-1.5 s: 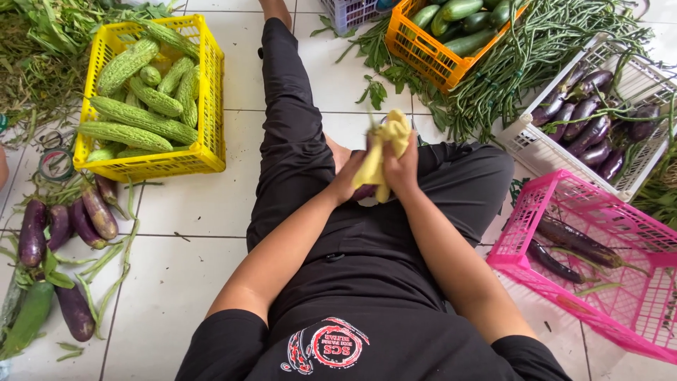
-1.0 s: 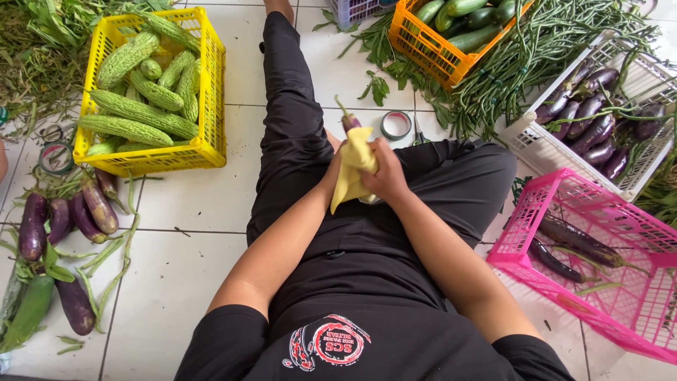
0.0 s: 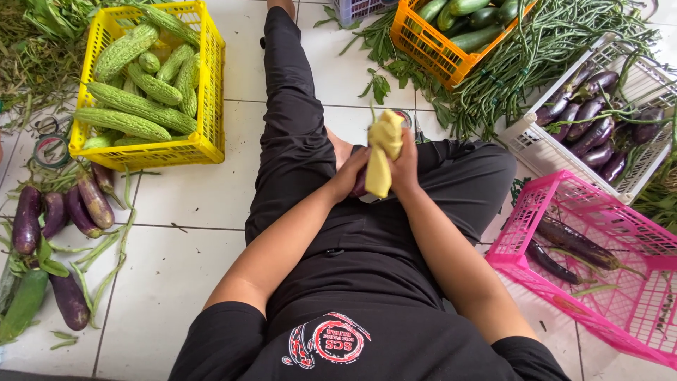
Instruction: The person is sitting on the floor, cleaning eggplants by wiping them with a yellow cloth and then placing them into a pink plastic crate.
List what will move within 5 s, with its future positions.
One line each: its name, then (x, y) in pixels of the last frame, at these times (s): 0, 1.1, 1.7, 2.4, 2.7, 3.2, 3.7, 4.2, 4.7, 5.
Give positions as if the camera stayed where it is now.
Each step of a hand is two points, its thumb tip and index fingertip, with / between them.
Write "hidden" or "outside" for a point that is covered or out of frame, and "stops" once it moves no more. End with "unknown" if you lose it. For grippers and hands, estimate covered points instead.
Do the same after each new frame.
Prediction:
yellow cloth: (383, 150) (381, 145) (384, 130) (386, 135) (356, 145) (351, 157) (392, 145) (388, 160) (374, 168) (397, 150)
purple eggplant with tan scars: (366, 164) (368, 158) (373, 155) (375, 155) (358, 124) (338, 124) (358, 135) (371, 146) (351, 146) (377, 160)
left hand: (372, 153)/(381, 153) (370, 146)/(381, 142) (369, 141)/(377, 135) (354, 132)/(362, 124) (337, 142)/(343, 131) (353, 132)/(354, 119) (363, 139)/(347, 120) (385, 152)/(372, 139) (361, 141)/(358, 137) (369, 143)/(378, 146)
right hand: (377, 148)/(389, 133) (385, 134)/(394, 128) (383, 143)/(391, 122) (387, 144)/(385, 121) (366, 147)/(361, 119) (343, 171)/(342, 152) (382, 148)/(384, 131) (362, 164)/(371, 134) (379, 152)/(375, 146) (400, 143)/(407, 126)

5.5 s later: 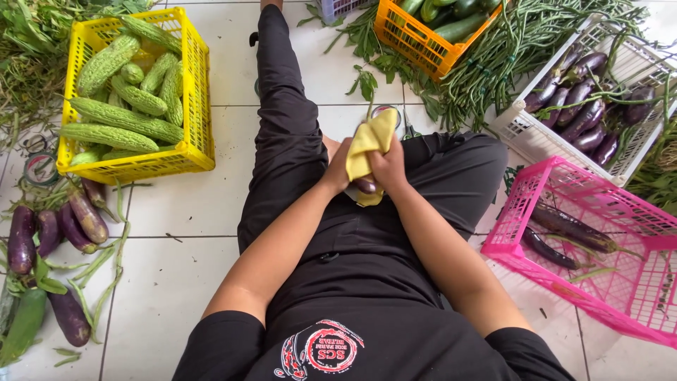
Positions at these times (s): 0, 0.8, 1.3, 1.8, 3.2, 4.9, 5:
yellow cloth: (370, 146) (376, 142) (369, 145) (349, 170) (351, 166) hidden hidden
purple eggplant with tan scars: (366, 164) (370, 164) (365, 166) (336, 142) (339, 142) (352, 157) (350, 155)
left hand: (350, 138)/(360, 140) (359, 142)/(368, 152) (354, 141)/(360, 151) (328, 129)/(335, 143) (331, 129)/(338, 144) (343, 133)/(346, 150) (341, 133)/(345, 150)
right hand: (369, 146)/(372, 131) (376, 147)/(374, 133) (371, 153)/(368, 138) (346, 176)/(342, 169) (353, 170)/(346, 160) unknown

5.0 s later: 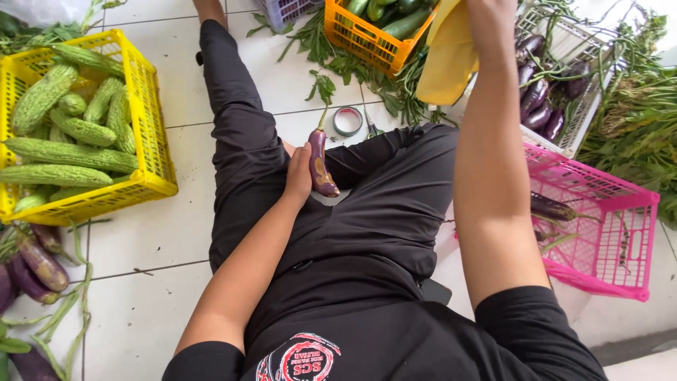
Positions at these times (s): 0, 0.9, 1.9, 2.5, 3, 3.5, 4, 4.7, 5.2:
yellow cloth: hidden (342, 160) (342, 172) (355, 151) (328, 159) (319, 177) (320, 177) (319, 175) (342, 149)
purple eggplant with tan scars: (319, 164) (334, 168) (328, 148) (330, 160) (321, 154) (308, 151) (315, 155) (313, 154) (336, 173)
left hand: (307, 143)/(314, 160) (321, 149)/(327, 156) (330, 147)/(324, 140) (325, 147)/(331, 153) (312, 140)/(317, 151) (302, 140)/(308, 154) (307, 146)/(316, 151) (304, 143)/(313, 146) (327, 153)/(339, 157)

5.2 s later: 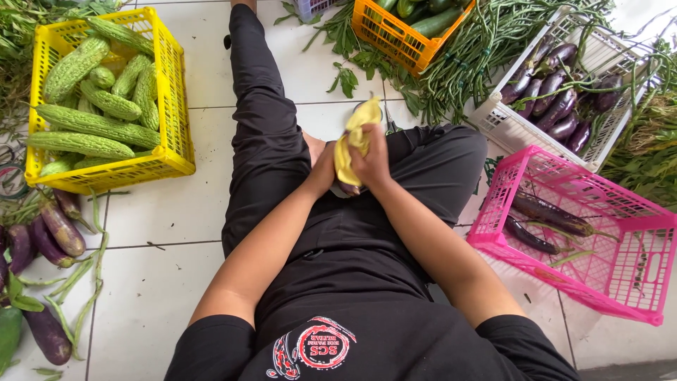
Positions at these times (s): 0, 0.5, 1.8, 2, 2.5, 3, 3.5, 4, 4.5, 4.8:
yellow cloth: (354, 141) (370, 131) (364, 141) (339, 160) (345, 163) (366, 142) (355, 152) (359, 154) (367, 147) (381, 179)
purple eggplant with tan scars: (347, 165) (349, 167) (345, 163) (325, 144) (337, 145) (354, 165) (341, 142) (327, 132) (349, 132) (391, 147)
left hand: (339, 144)/(351, 150) (342, 143)/(351, 153) (340, 141)/(343, 155) (321, 133)/(327, 147) (334, 138)/(339, 146) (347, 147)/(353, 152) (340, 139)/(341, 138) (340, 140)/(339, 133) (343, 146)/(356, 140) (383, 191)/(378, 147)
right hand: (347, 143)/(358, 128) (361, 131)/(373, 121) (362, 133)/(368, 124) (336, 157)/(340, 142) (340, 145)/(345, 139) (362, 125)/(368, 125) (350, 135)/(357, 126) (353, 149)/(353, 144) (377, 165)/(360, 159) (381, 161)/(395, 140)

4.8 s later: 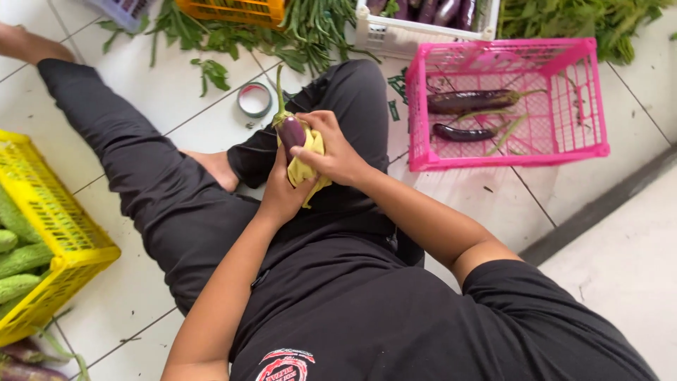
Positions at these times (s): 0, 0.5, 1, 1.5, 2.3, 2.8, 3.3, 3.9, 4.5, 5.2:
yellow cloth: (308, 164) (326, 156) (323, 151) (325, 152) (336, 141) (336, 144) (336, 138) (307, 131) (295, 145) (258, 151)
purple eggplant with tan scars: (293, 133) (356, 121) (490, 134) (459, 121) (481, 113) stops
long purple eggplant: (447, 11) (447, 11) (447, 11) (447, 11) (447, 11) outside outside (278, 12) (172, 168) (204, 152)
left hand: (316, 175)/(289, 135) (300, 187)/(302, 142) (299, 193)/(313, 161) (307, 195)/(313, 158) (312, 172)/(317, 137) (322, 168)/(323, 146) (322, 163)/(325, 140) (303, 161)/(297, 115) (216, 151)/(221, 140) (224, 139)/(230, 128)
right hand: (296, 150)/(300, 119) (345, 131)/(350, 112) (503, 108)/(551, 97) (472, 102)/(488, 107) (442, 21)/(465, 7) outside outside (357, 58)/(342, 32) (296, 145)/(297, 141) (252, 133)/(240, 130)

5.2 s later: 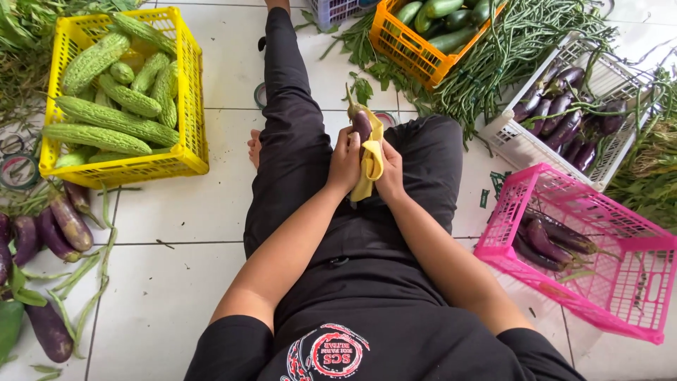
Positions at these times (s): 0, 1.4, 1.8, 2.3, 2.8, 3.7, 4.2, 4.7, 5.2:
yellow cloth: (369, 159) (375, 161) (370, 161) (360, 158) (342, 150) (373, 153) (361, 164) (374, 162) (370, 165)
long purple eggplant: (362, 135) (371, 143) (368, 142) (348, 129) (335, 131) (372, 137) (353, 132) (364, 134) (362, 134)
left hand: (354, 134)/(359, 130) (372, 144)/(373, 137) (370, 141)/(368, 135) (340, 118)/(353, 115) (360, 133)/(364, 124) (368, 143)/(372, 144) (352, 129)/(352, 132) (363, 132)/(363, 134) (357, 129)/(361, 134)
right hand: (377, 143)/(367, 136) (381, 147)/(376, 134) (379, 147)/(372, 135) (371, 142)/(365, 128) (336, 167)/(333, 142) (385, 139)/(373, 134) (367, 151)/(356, 146) (378, 150)/(367, 149) (374, 153)/(363, 152)

